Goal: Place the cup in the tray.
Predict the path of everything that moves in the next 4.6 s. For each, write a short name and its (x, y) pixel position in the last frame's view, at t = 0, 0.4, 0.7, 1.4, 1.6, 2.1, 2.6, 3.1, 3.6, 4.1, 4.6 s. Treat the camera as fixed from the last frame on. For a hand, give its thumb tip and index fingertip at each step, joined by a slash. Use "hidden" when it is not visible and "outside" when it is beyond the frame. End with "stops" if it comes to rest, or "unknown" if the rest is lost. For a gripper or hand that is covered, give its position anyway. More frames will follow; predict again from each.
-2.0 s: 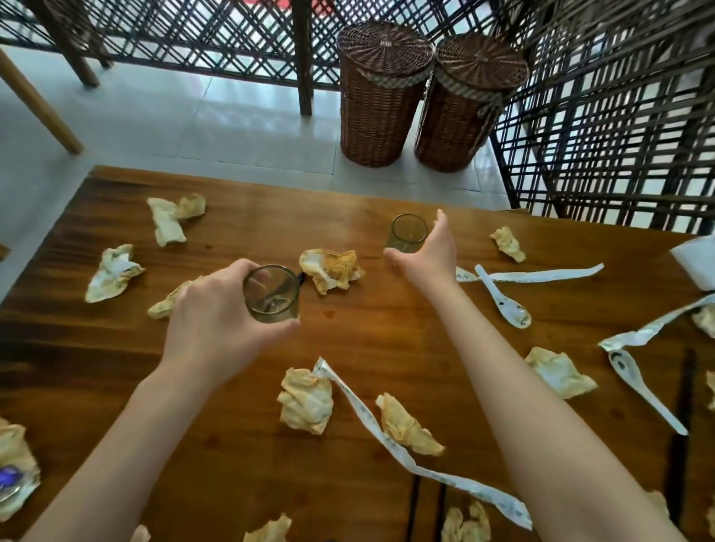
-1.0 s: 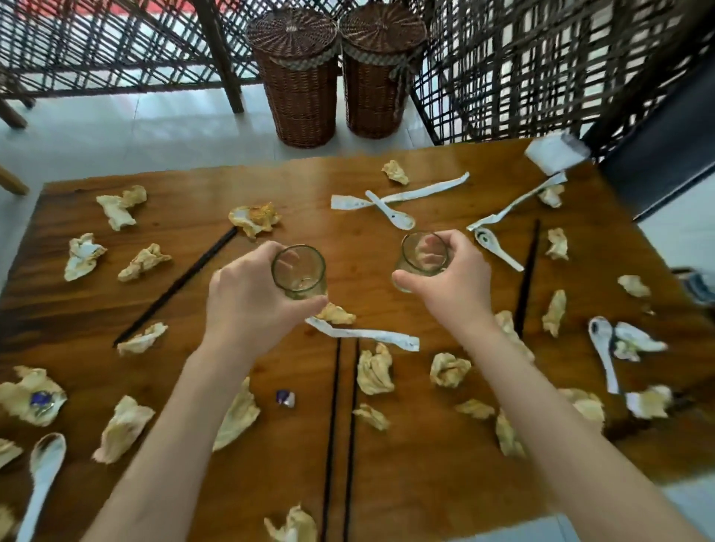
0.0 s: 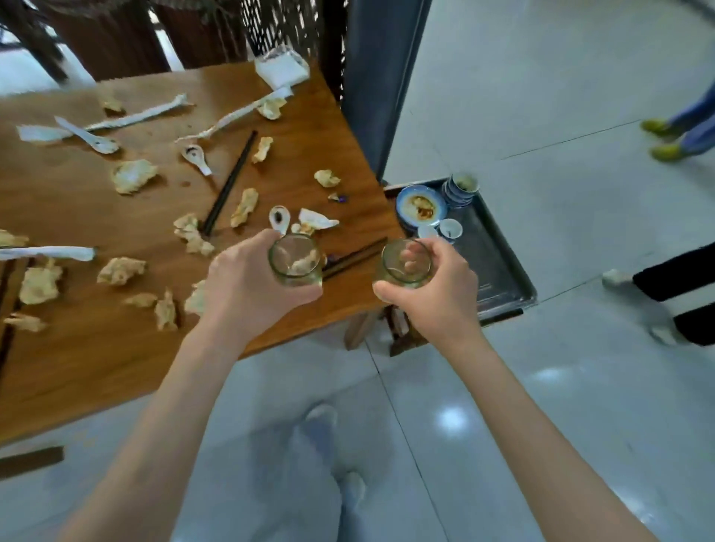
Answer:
green glass cup: (296, 259) (433, 218) (480, 216) (444, 277) (435, 284) stops
green glass cup: (406, 263) (529, 222) (542, 217) (486, 267) (472, 276) (463, 274) stops
left hand: (326, 285)/(291, 249) (463, 235)/(442, 208) (508, 227)/(491, 198) (464, 283)/(449, 268) (452, 289)/(438, 275) (447, 286)/(433, 273) (447, 288)/(432, 273) (447, 288)/(431, 272) (447, 289)/(428, 267) (471, 248)/(455, 228) (358, 257)/(331, 239)
right hand: (372, 284)/(406, 247) (495, 240)/(524, 209) (516, 235)/(536, 206) (476, 282)/(484, 262) (464, 288)/(471, 271) (456, 285)/(463, 269) (453, 287)/(462, 269) (453, 287)/(460, 268) (460, 287)/(466, 260) (494, 237)/(491, 206) (426, 228)/(414, 193)

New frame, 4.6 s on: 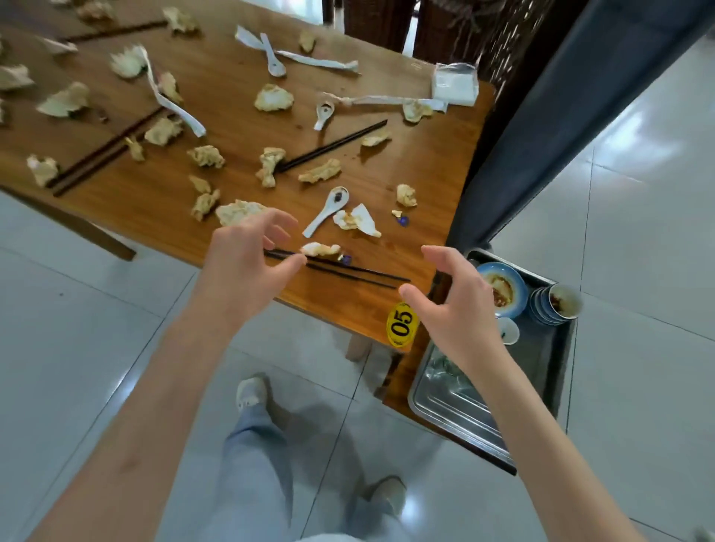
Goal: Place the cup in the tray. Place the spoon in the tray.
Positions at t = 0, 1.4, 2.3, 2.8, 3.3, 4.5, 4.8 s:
white ceramic spoon: (324, 114) (324, 114) (318, 114) (257, 83) (234, 46) (281, 71) (283, 76)
white ceramic spoon: (328, 208) (328, 208) (326, 209) (301, 144) (253, 98) (270, 83) (272, 86)
left hand: (310, 256)/(300, 223) (315, 115)/(311, 120) (318, 129)/(315, 129) (254, 96)/(253, 97) (222, 49)/(222, 52) (277, 52)/(283, 46) (276, 67)/(287, 60)
right hand: (398, 283)/(418, 244) (318, 204)/(331, 206) (317, 212)/(330, 208) (293, 146)/(296, 149) (246, 100)/(246, 100) (264, 86)/(262, 81) (265, 88)/(265, 85)

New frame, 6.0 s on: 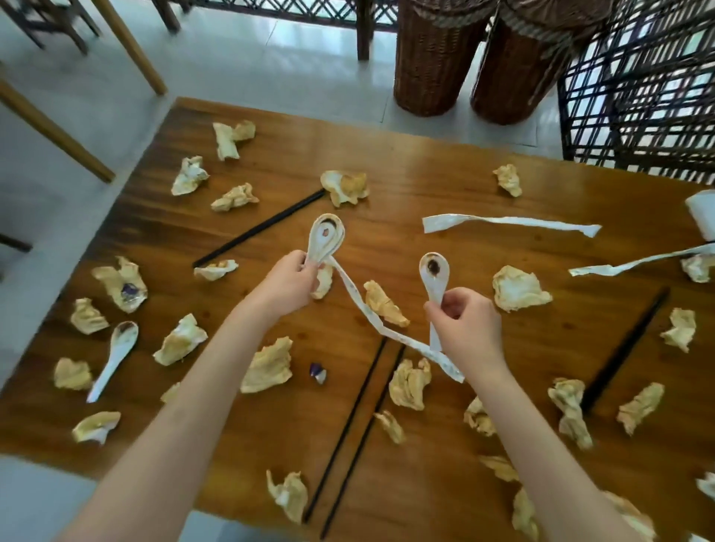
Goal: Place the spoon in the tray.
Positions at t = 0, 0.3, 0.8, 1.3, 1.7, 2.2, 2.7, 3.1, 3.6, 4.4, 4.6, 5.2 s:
white ceramic spoon: (323, 241) (232, 278) (113, 319) (47, 323) (26, 330) (20, 332) (20, 334) (36, 332) (93, 356) (258, 402) (312, 408) (642, 531)
white ceramic spoon: (435, 288) (358, 308) (229, 352) (141, 358) (120, 349) (124, 353) (141, 345) (147, 343) (163, 380) (349, 435) (423, 458) outside
white ceramic spoon: (326, 238) (220, 278) (87, 322) (6, 326) outside outside outside outside (42, 365) (235, 425) (302, 435) outside
white ceramic spoon: (115, 355) (115, 355) (115, 355) (115, 355) (115, 355) (120, 352) (134, 342) (138, 335) (153, 374) (336, 427) (411, 448) outside
left hand: (318, 254)/(324, 269) (228, 288)/(237, 298) (109, 334)/(123, 337) (41, 336)/(55, 343) (18, 342)/(34, 351) (8, 346)/(27, 351) (9, 346)/(23, 355) (25, 343)/(37, 357) (83, 370)/(93, 384) (247, 416)/(263, 431) (299, 425)/(314, 442) outside
right hand: (426, 297)/(430, 302) (351, 317)/(352, 326) (220, 360)/(220, 370) (129, 368)/(144, 366) (117, 352)/(117, 360) (110, 380)/(131, 373) (131, 364)/(149, 362) (137, 366)/(128, 362) (139, 409)/(145, 407) (347, 469)/(323, 466) (416, 492)/(394, 490) outside

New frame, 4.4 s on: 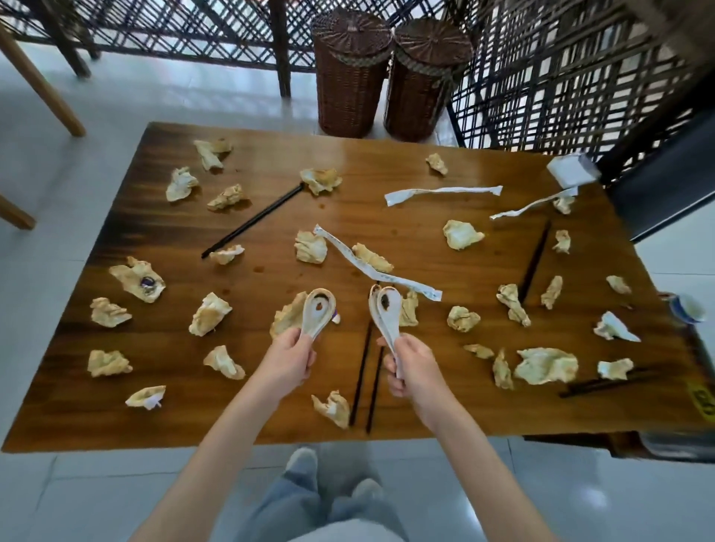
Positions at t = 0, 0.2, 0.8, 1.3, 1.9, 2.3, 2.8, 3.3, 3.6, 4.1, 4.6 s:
white ceramic spoon: (316, 315) (355, 307) (545, 328) (647, 343) outside outside (659, 421) (643, 426) (642, 423) (644, 423) (649, 423)
white ceramic spoon: (390, 316) (453, 314) (700, 334) outside outside outside outside outside outside outside outside
white ceramic spoon: (318, 312) (358, 304) (552, 325) (657, 341) outside outside (666, 421) (649, 427) (648, 423) (650, 423) (655, 423)
white ceramic spoon: (380, 313) (431, 310) (632, 329) outside outside outside outside outside stops
left hand: (310, 326)/(324, 336) (353, 321)/(365, 331) (566, 349)/(583, 357) (675, 358)/(687, 367) outside outside (670, 422)/(670, 424) (648, 417)/(642, 418) (648, 414)/(639, 414) (649, 415)/(640, 412) (648, 415)/(642, 407)
right hand: (394, 338)/(375, 344) (443, 335)/(428, 342) (657, 351)/(640, 362) outside outside outside outside outside outside outside outside

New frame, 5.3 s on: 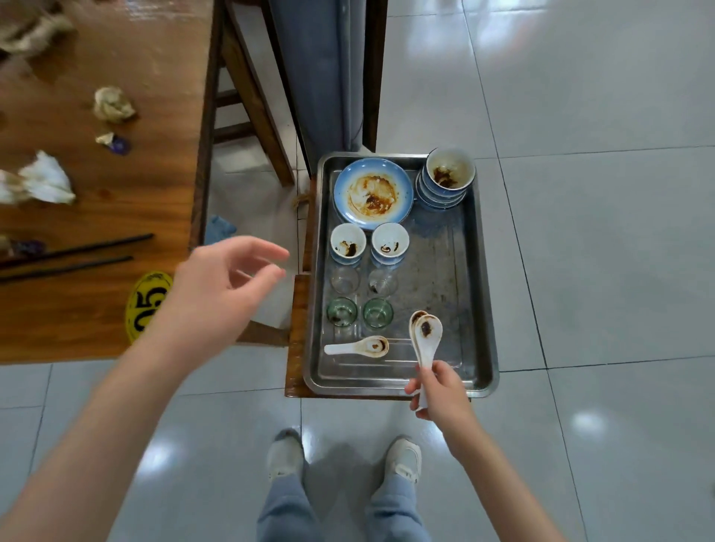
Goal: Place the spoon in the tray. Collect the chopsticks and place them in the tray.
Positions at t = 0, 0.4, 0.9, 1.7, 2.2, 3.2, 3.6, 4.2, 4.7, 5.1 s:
white ceramic spoon: (427, 343) (399, 360) (365, 354) (358, 344) stops
white ceramic spoon: (420, 338) (396, 354) (364, 349) (358, 341) stops
pair of black chopsticks: (65, 259) (65, 259) (65, 259) (65, 259) (65, 259) (65, 259) (65, 259) (46, 288) (37, 290) (36, 294)
left hand: (286, 267)/(296, 255) (252, 254)/(267, 238) (249, 263)/(269, 248) (253, 264)/(269, 248) (245, 258)/(261, 241) outside outside outside outside outside
right hand: (419, 361)/(411, 368) (380, 373)/(376, 374) (351, 358)/(345, 361) (341, 344)/(333, 356) (347, 356)/(344, 360) outside outside/(7, 249) (58, 270)/(70, 259) (54, 258)/(56, 260) (47, 263)/(49, 260)

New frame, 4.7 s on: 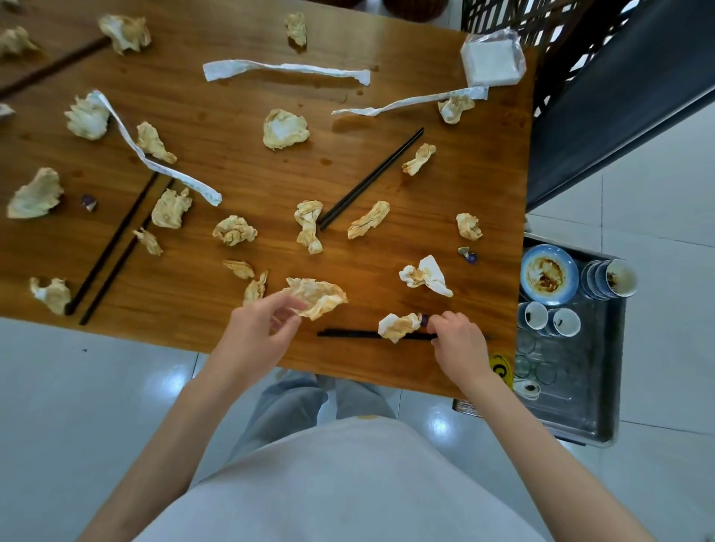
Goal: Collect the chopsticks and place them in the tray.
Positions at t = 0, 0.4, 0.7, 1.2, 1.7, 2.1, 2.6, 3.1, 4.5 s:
pair of black chopsticks: (397, 335) (395, 337) (397, 338) (412, 324) (404, 263) (348, 237) (246, 193) (246, 180) (251, 164)
pair of black chopsticks: (371, 179) (371, 179) (371, 179) (371, 179) (371, 179) (371, 179) (371, 179) (371, 197) (290, 189)
left hand: (302, 316)/(311, 306) (301, 317)/(309, 307) (301, 313)/(311, 304) (311, 307)/(318, 296) (360, 276)/(370, 270) (322, 256)/(333, 262) (216, 227)/(228, 235) (215, 216)/(222, 222) (226, 195)/(242, 205)
right hand: (435, 328)/(428, 326) (428, 330)/(421, 324) (423, 331)/(417, 320) (441, 316)/(435, 315) (436, 255)/(430, 252) (416, 209)/(411, 176) (382, 180)/(386, 178) (399, 136)/(414, 146) (306, 104)/(311, 103)

